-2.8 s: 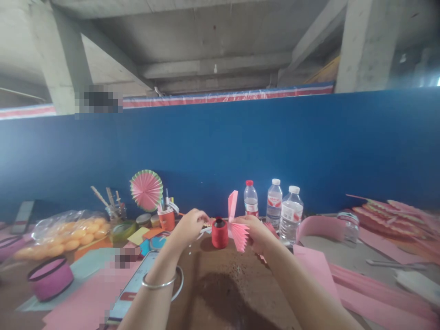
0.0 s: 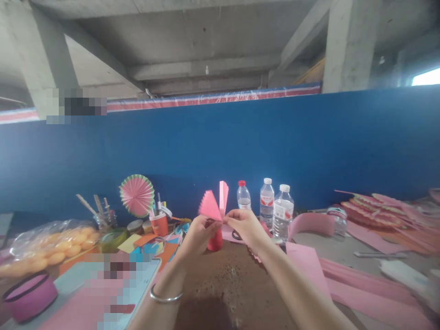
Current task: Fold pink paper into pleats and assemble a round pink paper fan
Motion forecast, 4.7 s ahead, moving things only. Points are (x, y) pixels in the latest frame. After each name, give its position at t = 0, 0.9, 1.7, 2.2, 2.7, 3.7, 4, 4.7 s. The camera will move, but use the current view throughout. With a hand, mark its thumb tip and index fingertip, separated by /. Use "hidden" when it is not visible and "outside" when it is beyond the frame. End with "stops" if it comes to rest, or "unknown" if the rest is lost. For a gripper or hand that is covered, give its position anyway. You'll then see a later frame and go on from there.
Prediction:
pleated pink paper: (219, 211) (201, 200) (200, 198) (202, 198) (208, 210) (219, 223) stops
left hand: (224, 222)/(218, 229) (211, 215)/(209, 217) (210, 213)/(209, 210) (212, 215)/(210, 214) (206, 211)/(211, 216) (218, 217)/(215, 219) (213, 217)/(218, 220) (220, 218)/(219, 225)
right hand: (224, 219)/(225, 225) (219, 224)/(215, 231) (217, 221)/(217, 222) (216, 217)/(214, 223) (217, 219)/(219, 223) (221, 217)/(222, 224) stops

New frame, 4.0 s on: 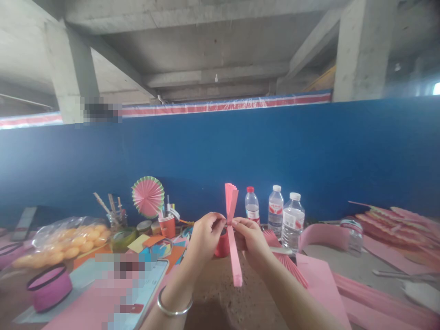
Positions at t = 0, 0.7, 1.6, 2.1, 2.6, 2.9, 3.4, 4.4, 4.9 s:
pleated pink paper: (231, 227) (232, 228) (236, 236) (252, 260) (221, 240) (211, 224) (202, 221) (231, 228) (233, 229)
left hand: (224, 221)/(228, 224) (230, 223)/(229, 230) (236, 235)/(239, 246) (234, 252)/(234, 254) unknown
right hand: (232, 222)/(232, 227) (234, 220)/(234, 227) (244, 234)/(250, 239) (246, 250)/(246, 255) (233, 248)/(231, 251) (234, 239)/(232, 247) (253, 247)/(250, 248) (231, 225)/(232, 229) (231, 225)/(235, 232)

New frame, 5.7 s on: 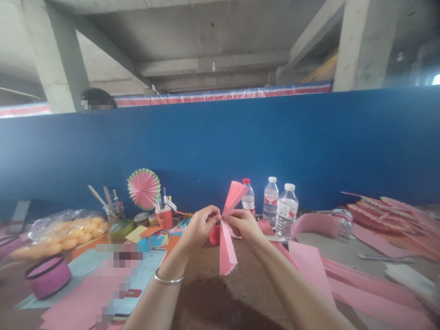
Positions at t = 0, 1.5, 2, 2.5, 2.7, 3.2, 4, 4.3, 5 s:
pleated pink paper: (226, 220) (215, 212) (215, 215) (218, 214) (230, 221) (239, 240) (216, 209) (218, 210) (226, 212)
left hand: (218, 217)/(219, 220) (224, 216)/(221, 222) (226, 220)/(222, 220) (226, 223)/(224, 230) (228, 231)/(226, 237) (222, 236)/(232, 234) (215, 208)/(217, 211) (218, 208)/(218, 212) (221, 211)/(223, 214)
right hand: (223, 216)/(224, 222) (227, 219)/(223, 221) (229, 219)/(229, 223) (230, 221)/(233, 227) (233, 226)/(236, 231) (236, 237)/(236, 244) (229, 218)/(229, 228) (228, 218)/(226, 228) (227, 211)/(227, 216)

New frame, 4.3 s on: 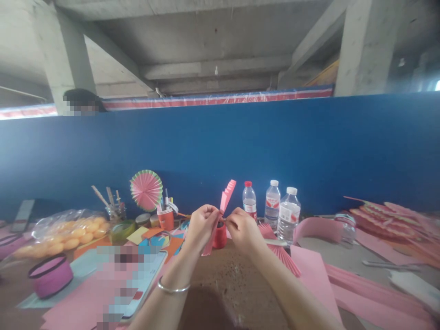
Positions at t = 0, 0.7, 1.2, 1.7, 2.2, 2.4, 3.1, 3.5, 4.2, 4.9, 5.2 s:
pleated pink paper: (221, 213) (228, 215) (231, 217) (230, 219) (231, 218) (230, 218) (231, 216) (225, 212) (223, 216) (228, 218) (228, 218)
red thread: (223, 220) hidden hidden hidden hidden hidden hidden (227, 211) (228, 213) hidden hidden
left hand: (221, 210)/(220, 214) (224, 213)/(225, 217) (225, 217)/(226, 215) (225, 218)/(224, 221) (225, 217)/(225, 221) (224, 219)/(225, 223) (230, 217)/(229, 215) (224, 212)/(222, 212) (226, 213)/(223, 216) (226, 215)/(227, 218) (230, 216)/(227, 220)
right hand: (231, 221)/(228, 231) (229, 214)/(229, 218) (231, 212)/(232, 218) (230, 213)/(233, 220) (230, 214)/(230, 218) (229, 215)/(230, 219) (231, 211)/(230, 216) (230, 212)/(229, 216) (231, 213)/(229, 215) (232, 219)/(233, 220) (233, 220)/(232, 220)

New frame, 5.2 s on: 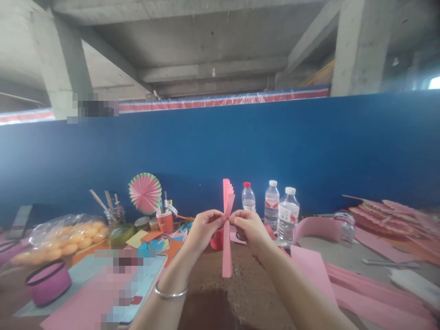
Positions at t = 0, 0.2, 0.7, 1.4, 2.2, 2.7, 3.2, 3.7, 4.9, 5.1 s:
pleated pink paper: (227, 220) (226, 222) (220, 220) (245, 254) (236, 223) (213, 207) (210, 209) (236, 210) (230, 214) (230, 214)
left hand: (229, 217)/(226, 221) (229, 217)/(227, 224) (225, 217)/(224, 224) (226, 229)/(223, 233) (219, 218)/(224, 223) (211, 206)/(213, 211) (210, 208)/(212, 212) (221, 218)/(225, 224) (225, 217)/(227, 217) (225, 217)/(226, 218)
right hand: (233, 222)/(232, 222) (232, 221)/(232, 222) (229, 221)/(229, 224) (235, 227)/(234, 232) (236, 242)/(230, 243) (231, 233)/(226, 235) (238, 221)/(233, 216) (227, 217)/(228, 223) stops

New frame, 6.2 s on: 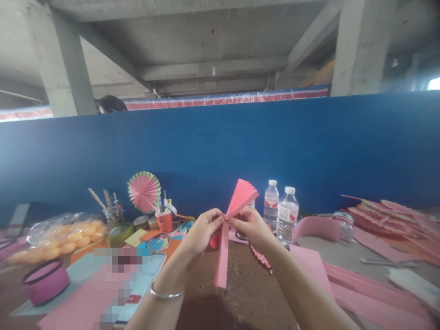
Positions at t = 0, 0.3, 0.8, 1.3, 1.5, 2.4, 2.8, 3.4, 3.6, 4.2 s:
pleated pink paper: (228, 220) (229, 220) (234, 222) (253, 266) (237, 259) (228, 212) (218, 208) (204, 196) (207, 197) (221, 203)
red thread: hidden hidden hidden (238, 247) (238, 246) (220, 220) (220, 219) (210, 212) (212, 211) (224, 210)
left hand: (226, 215)/(225, 223) (228, 217)/(228, 225) (232, 221)/(230, 230) (235, 255)/(231, 258) (232, 256)/(233, 262) (218, 216)/(219, 223) (214, 210)/(214, 216) (200, 201)/(199, 206) (202, 202)/(201, 208) (215, 210)/(213, 215)
right hand: (228, 220)/(226, 222) (229, 220)/(226, 222) (236, 223)/(234, 225) (247, 252)/(244, 255) (245, 254)/(245, 257) (228, 226)/(229, 238) (225, 225)/(220, 231) (222, 224)/(218, 231) (223, 219)/(222, 227) (231, 211)/(230, 217)

